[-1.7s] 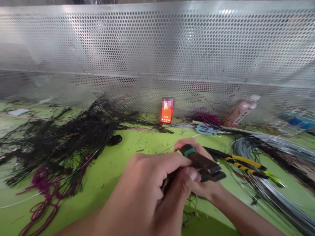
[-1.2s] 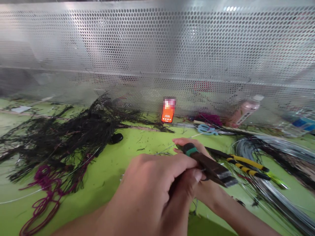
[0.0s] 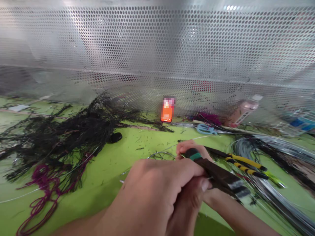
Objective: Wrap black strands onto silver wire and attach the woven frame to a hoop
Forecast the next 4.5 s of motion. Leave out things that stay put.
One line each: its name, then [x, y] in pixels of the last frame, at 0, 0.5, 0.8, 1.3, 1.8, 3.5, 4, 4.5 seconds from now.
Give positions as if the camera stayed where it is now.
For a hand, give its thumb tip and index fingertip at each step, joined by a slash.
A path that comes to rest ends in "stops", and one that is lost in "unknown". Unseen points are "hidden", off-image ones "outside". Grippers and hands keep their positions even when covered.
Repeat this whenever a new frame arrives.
green-handled pliers: [213, 170] [204, 164] [193, 156] [201, 161] [239, 148] [227, 168] [231, 168] [231, 168]
long silver wire hoop: [170, 147] [175, 144] [182, 144] [197, 143] [214, 142] hidden [134, 166] [134, 161]
left hand: [198, 179]/[193, 207] [195, 171]/[190, 199] [191, 160]/[188, 182] [202, 166]/[197, 177] [201, 171]/[191, 169] unknown
right hand: [177, 164]/[177, 155] [182, 169]/[181, 159] [179, 156]/[177, 155] [200, 169]/[188, 150] [232, 152]/[233, 164] [248, 179]/[240, 171] [215, 173]/[212, 163] [215, 174]/[212, 175]

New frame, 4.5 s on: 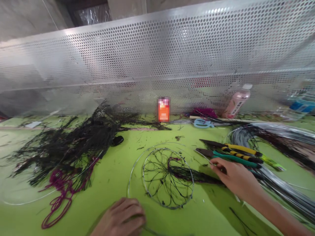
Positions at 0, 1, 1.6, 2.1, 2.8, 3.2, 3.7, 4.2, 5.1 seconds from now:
long silver wire hoop: [135, 161] [145, 159] [146, 153] [149, 154] [146, 147] [152, 148] [149, 151] [148, 152] [145, 148]
left hand: [145, 223]/[146, 222] [193, 225]/[188, 218] [196, 224]/[194, 215] [194, 224]/[199, 212] [197, 234]/[190, 217] [189, 218]/[184, 220] [195, 221]/[189, 230] [191, 216]/[192, 230] [191, 214]/[195, 224]

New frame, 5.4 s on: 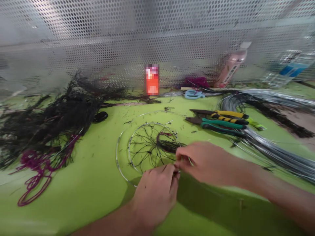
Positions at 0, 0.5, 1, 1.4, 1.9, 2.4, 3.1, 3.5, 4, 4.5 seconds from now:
long silver wire hoop: [126, 126] [131, 126] [133, 123] [132, 121] [129, 122] [128, 120] [129, 118] [130, 121] [132, 120] [133, 121]
round woven frame with black strands: [155, 144] [155, 144] [157, 146] [153, 142] [152, 141] [151, 142] [166, 136] [162, 144] [159, 143] [158, 142]
left hand: [173, 174]/[176, 181] [163, 185]/[164, 179] [156, 178]/[165, 178] [156, 173]/[159, 175] [154, 173]/[160, 171] [154, 172]/[159, 171] [152, 170]/[154, 174] [154, 174]/[156, 179] [158, 173]/[160, 175] [152, 172]/[157, 177]
right hand: [177, 155]/[187, 161] [190, 167]/[188, 171] [186, 166]/[178, 164] [179, 156]/[173, 157] [180, 141]/[178, 143] [184, 150]/[174, 148] [179, 159]/[171, 153] [192, 144]/[182, 148] [176, 166]/[172, 172] [173, 166]/[168, 168]

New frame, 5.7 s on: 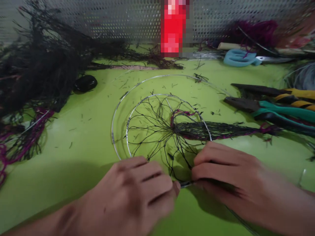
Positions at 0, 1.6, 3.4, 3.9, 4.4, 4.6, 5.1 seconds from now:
long silver wire hoop: [129, 91] [125, 84] hidden [116, 75] stops
round woven frame with black strands: [170, 134] [165, 132] [162, 136] stops
left hand: [173, 198]/[177, 197] [170, 195]/[165, 201] unknown
right hand: [202, 175]/[194, 187] [206, 173]/[194, 171] [179, 64]/[182, 58] [166, 60]/[168, 53] [207, 84]/[201, 77] [211, 82]/[203, 82] unknown

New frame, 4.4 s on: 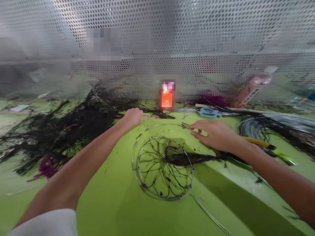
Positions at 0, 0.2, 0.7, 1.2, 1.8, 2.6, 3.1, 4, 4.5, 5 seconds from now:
long silver wire hoop: [143, 132] [143, 132] [143, 132] [145, 134] [146, 135] [148, 138] [147, 136] [146, 138] [146, 139] [147, 136]
short silver tie wire: [191, 130] [191, 134] [181, 150] [181, 179] [179, 174] [176, 183] [174, 181] [184, 174] [174, 186] [174, 188]
right hand: [190, 133]/[187, 129] [190, 135]/[187, 133] [183, 151]/[183, 152] [179, 173]/[180, 179] [177, 168]/[178, 176] [178, 182]/[178, 186] [177, 177]/[174, 182] [183, 168]/[183, 171] [176, 182]/[174, 188] [176, 183]/[174, 190]

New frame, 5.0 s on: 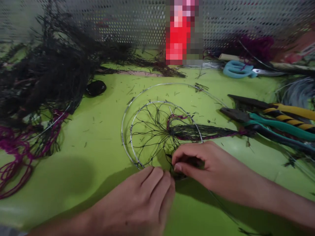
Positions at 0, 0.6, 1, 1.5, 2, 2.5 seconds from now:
long silver wire hoop: [136, 96] [133, 97] [133, 99] [133, 102] [128, 100] [118, 92]
round woven frame with black strands: [166, 134] [162, 134] [161, 134] [162, 138] [162, 139] [159, 134]
left hand: [171, 191]/[171, 180] [168, 188]/[172, 181] [167, 202]/[174, 181] [167, 220]/[174, 186] [165, 208]/[174, 182] [164, 203]/[173, 181]
right hand: [176, 163]/[174, 170] [176, 168]/[173, 176] [175, 168]/[172, 175] [177, 173]/[169, 176] [183, 184]/[163, 168] [181, 183]/[166, 173]

